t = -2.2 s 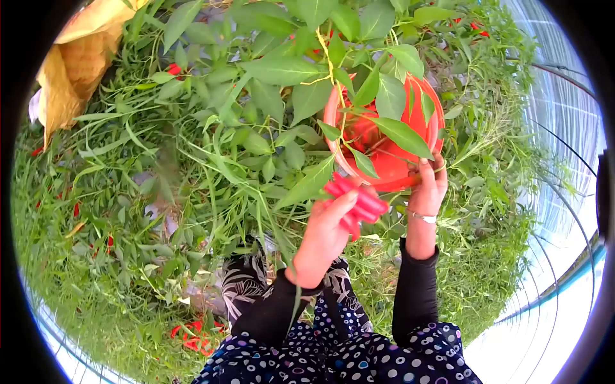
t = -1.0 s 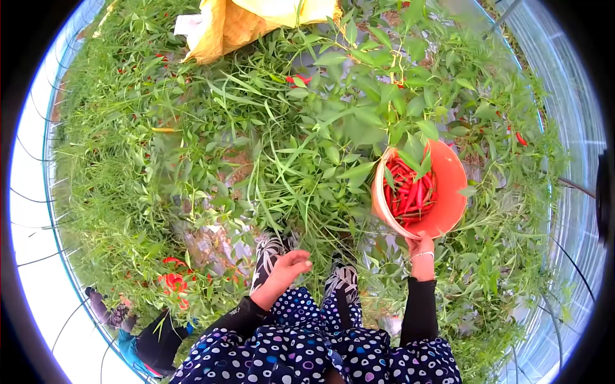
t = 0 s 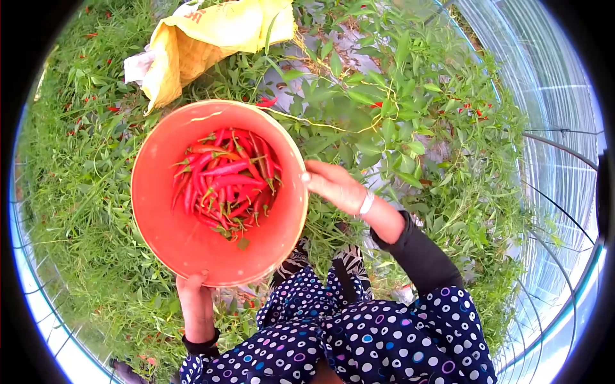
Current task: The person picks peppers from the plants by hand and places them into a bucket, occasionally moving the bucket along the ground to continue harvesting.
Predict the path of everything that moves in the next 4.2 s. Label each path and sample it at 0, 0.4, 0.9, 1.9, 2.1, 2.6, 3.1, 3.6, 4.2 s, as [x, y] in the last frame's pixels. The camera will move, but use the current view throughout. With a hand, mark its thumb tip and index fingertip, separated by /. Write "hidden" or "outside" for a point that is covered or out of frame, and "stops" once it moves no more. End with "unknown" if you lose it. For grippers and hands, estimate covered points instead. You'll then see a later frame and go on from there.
orange plastic bucket: [220, 193] [226, 109] [325, 49] [310, 80] stops
pair of red peppers: hidden hidden [385, 158] [391, 195] [389, 198] [379, 158] [397, 165] [412, 171] [418, 178]
pair of red peppers: hidden hidden [375, 148] [343, 115] [351, 141] [354, 166] [356, 97] [341, 124] [333, 136]
leafy pepper plant branch: [389, 125] [382, 132] [360, 165] [378, 163] [390, 165] [404, 147] stops
left hand: [202, 273]/[195, 254] [205, 176]/[208, 163] [300, 72]/[301, 71] [356, 134]/[354, 135] [369, 151]/[366, 152] [372, 170]/[369, 169] [361, 108]/[356, 104] [341, 136]/[335, 134] [347, 153]/[335, 141]
right hand: [305, 177]/[298, 170] [407, 138]/[404, 122] [395, 186]/[400, 168] [382, 190]/[389, 183] [382, 197]/[393, 192] [382, 169]/[383, 168] [384, 168]/[385, 163] [401, 172]/[403, 163] [398, 178]/[404, 168]

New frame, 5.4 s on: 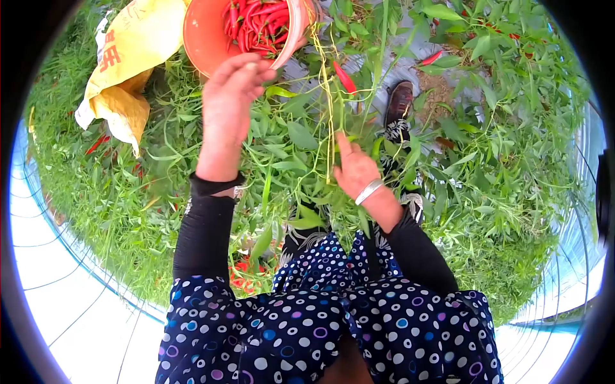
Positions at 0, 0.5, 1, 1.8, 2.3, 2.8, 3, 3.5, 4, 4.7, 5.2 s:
small bunch of red peppers: [344, 78] [338, 73] [328, 91] [275, 96] [284, 107] [247, 134] [245, 155] [168, 108] hidden hidden [360, 121]
leafy pepper plant branch: [336, 163] [343, 144] [331, 111] [321, 121] [321, 120] [319, 120] [318, 123] [318, 118] [331, 106] [319, 106] [326, 102]
left hand: [250, 66]/[255, 56] [345, 94]/[346, 81] [348, 112]/[344, 103] [273, 92]/[281, 92] [291, 109]/[296, 111] [261, 144]/[259, 139] [238, 154]/[243, 147] [161, 106]/[175, 88] [357, 97]/[358, 99] [357, 95]/[350, 97] [363, 142]/[366, 137]
right hand: [337, 167]/[342, 138] [310, 183]/[309, 166] [292, 178]/[291, 169] [308, 184]/[306, 169] [304, 181]/[303, 168] [297, 182]/[298, 165] [295, 183]/[296, 164] [295, 180]/[294, 165] [296, 181]/[292, 169] [319, 192]/[311, 175] [315, 186]/[308, 169]

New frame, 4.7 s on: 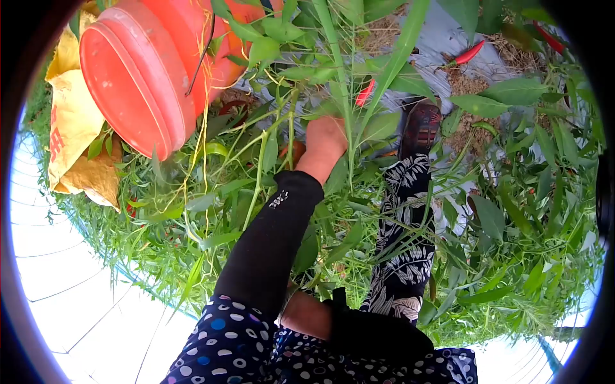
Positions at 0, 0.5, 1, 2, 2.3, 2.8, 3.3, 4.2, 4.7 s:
small bunch of red peppers: hidden [327, 200] [217, 282] hidden hidden hidden hidden hidden hidden
leafy pepper plant branch: [259, 182] [265, 179] [266, 288] [234, 287] [251, 231] hidden hidden hidden hidden
left hand: [342, 129]/[335, 129] [332, 232]/[339, 223] [267, 292]/[268, 270] [216, 313]/[149, 268] [242, 282]/[230, 247] [169, 293]/[163, 276] unknown
right hand: [264, 303]/[256, 281] [263, 292]/[256, 270] [284, 357]/[284, 341] [252, 322]/[247, 308] [285, 362]/[274, 347] unknown

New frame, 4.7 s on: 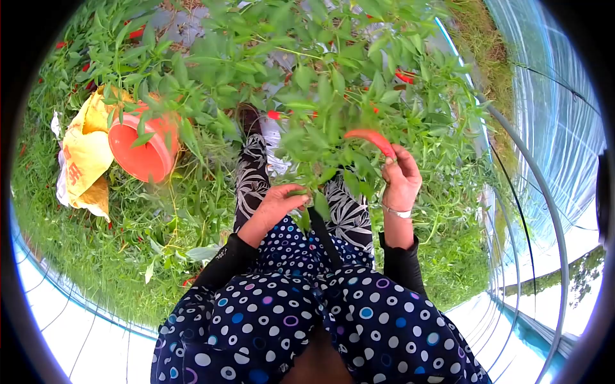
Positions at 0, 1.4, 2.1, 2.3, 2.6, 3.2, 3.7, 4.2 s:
bunch of red peppers: [373, 140] [387, 155] [419, 78] [433, 92] [439, 120] [393, 203] [371, 212] [291, 185]
orange-red pepper: hidden [286, 206] [286, 203] [285, 201] [284, 202] [382, 176] hidden hidden
left hand: [303, 197]/[308, 190] [296, 202]/[296, 201] [295, 198]/[295, 198] [296, 198]/[296, 198] [295, 199]/[294, 198] [394, 196]/[401, 173] [392, 223]/[386, 209] [284, 193]/[283, 178]
right hand: [385, 162]/[391, 149] [405, 135]/[392, 128] [426, 56]/[423, 58] [429, 62]/[428, 63] [427, 93]/[424, 86] [404, 192]/[393, 186] [377, 202]/[367, 193] [409, 68]/[407, 65]

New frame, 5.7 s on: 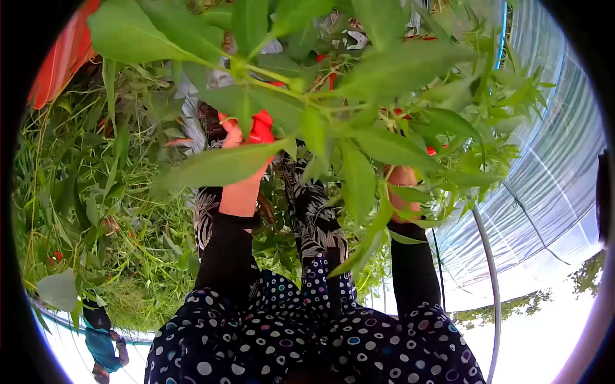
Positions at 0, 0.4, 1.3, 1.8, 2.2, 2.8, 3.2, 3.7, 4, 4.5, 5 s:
bunch of red peppers: [252, 130] [246, 143] [229, 140] [209, 123] [217, 110] hidden hidden hidden hidden hidden hidden
orange-red pepper: hidden [220, 126] [210, 127] [197, 130] [205, 116] hidden hidden hidden hidden hidden hidden
bunch of red peppers: hidden hidden hidden hidden hidden hidden hidden hidden [383, 70] [499, 189] [337, 133]
left hand: [240, 127]/[244, 112] [241, 131]/[249, 114] [229, 134]/[234, 109] [208, 127]/[212, 107] [199, 128]/[215, 103] [192, 127]/[217, 110] [214, 124]/[229, 113] [252, 129]/[261, 123] [251, 128]/[258, 122] [290, 159]/[300, 145] [321, 211]/[336, 205]
right hand: [408, 147]/[401, 133] [403, 122]/[399, 113] [405, 218]/[397, 207] [215, 146]/[218, 120] [220, 138]/[223, 93] unknown

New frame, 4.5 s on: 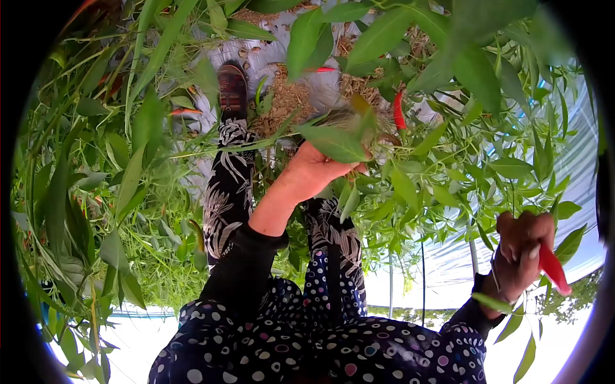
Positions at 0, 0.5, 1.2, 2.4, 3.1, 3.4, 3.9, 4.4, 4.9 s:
bunch of red peppers: [553, 269] [382, 140] [287, 147] [350, 194] [293, 82] [292, 90] hidden hidden hidden
left hand: [354, 169]/[365, 155] [365, 224]/[381, 219] [370, 238]/[376, 240] [381, 216]/[379, 216] [349, 199]/[351, 200] [351, 207]/[359, 201] [328, 279]/[336, 253] [389, 383]/[409, 366] [583, 210]/[585, 180]
right hand: [532, 236]/[526, 224] [382, 156]/[387, 138] [309, 156]/[309, 138] [352, 192]/[355, 171] [310, 84]/[306, 79] [295, 111]/[293, 98] unknown

